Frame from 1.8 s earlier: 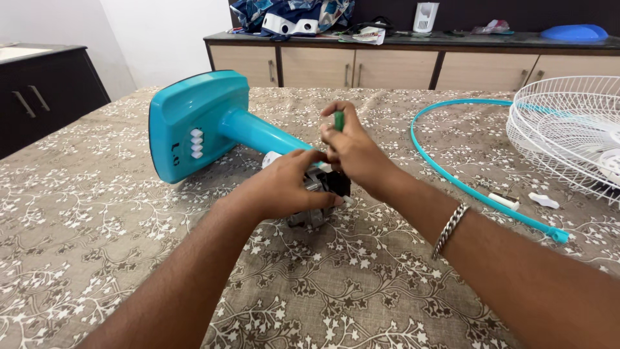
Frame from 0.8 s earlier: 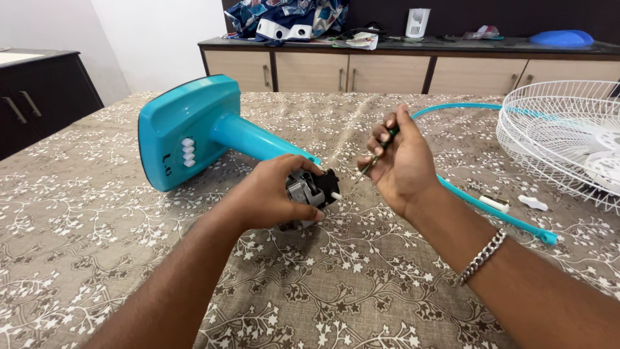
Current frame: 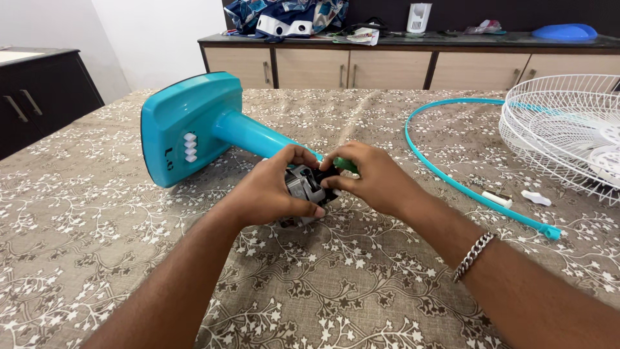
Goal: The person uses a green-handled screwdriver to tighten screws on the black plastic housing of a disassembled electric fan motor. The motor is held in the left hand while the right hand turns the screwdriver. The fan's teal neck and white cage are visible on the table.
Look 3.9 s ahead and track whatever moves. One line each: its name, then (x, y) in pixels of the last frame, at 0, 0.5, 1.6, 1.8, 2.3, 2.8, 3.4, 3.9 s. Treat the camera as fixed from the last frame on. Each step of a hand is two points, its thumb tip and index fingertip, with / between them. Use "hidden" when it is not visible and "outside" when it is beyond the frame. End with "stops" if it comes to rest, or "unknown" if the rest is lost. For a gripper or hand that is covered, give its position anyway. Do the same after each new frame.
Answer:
green-handled screwdriver: (346, 166) (347, 167) (362, 185) (360, 180) stops
left hand: (321, 216)/(312, 164) (320, 223)/(318, 173) (319, 211)/(314, 167) (318, 209)/(311, 166) (315, 206)/(306, 177) (315, 199)/(305, 162) (323, 215)/(319, 161) (321, 215)/(316, 159)
right hand: (324, 187)/(326, 170) (331, 184)/(336, 168) (335, 187)/(337, 189) (334, 184)/(337, 187) (334, 181)/(336, 185) (332, 181)/(336, 180) (329, 193)/(331, 178) (331, 191)/(335, 187)

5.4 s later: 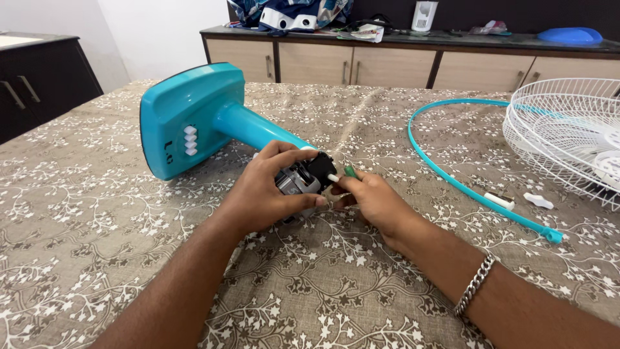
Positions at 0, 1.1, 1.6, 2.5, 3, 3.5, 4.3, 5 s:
green-handled screwdriver: (352, 174) (373, 209) (455, 181) (386, 162) (368, 210) stops
left hand: (322, 207)/(315, 156) (315, 198)/(318, 156) (318, 206)/(316, 172) (322, 196)/(320, 169) (321, 201)/(310, 177) (320, 197)/(310, 174) stops
right hand: (341, 173)/(333, 189) (355, 218)/(357, 209) (437, 189)/(445, 184) (384, 139)/(377, 130) (361, 198)/(349, 191) (361, 195)/(346, 189) stops

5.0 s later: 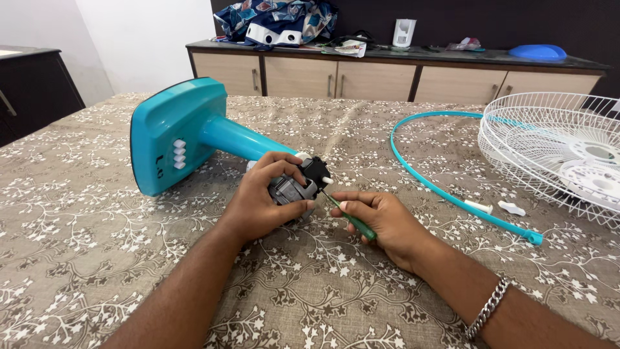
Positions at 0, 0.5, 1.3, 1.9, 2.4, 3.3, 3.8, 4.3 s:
green-handled screwdriver: (352, 218) (353, 214) (336, 196) (337, 193) (332, 194) (338, 177) (351, 194) (359, 213)
right hand: (345, 204)/(333, 197) (346, 203)/(332, 209) (335, 199)/(335, 201) (332, 197)/(333, 191) (335, 196)/(345, 187) (342, 183)/(334, 191) (360, 198)/(350, 202) (349, 196)/(342, 208)

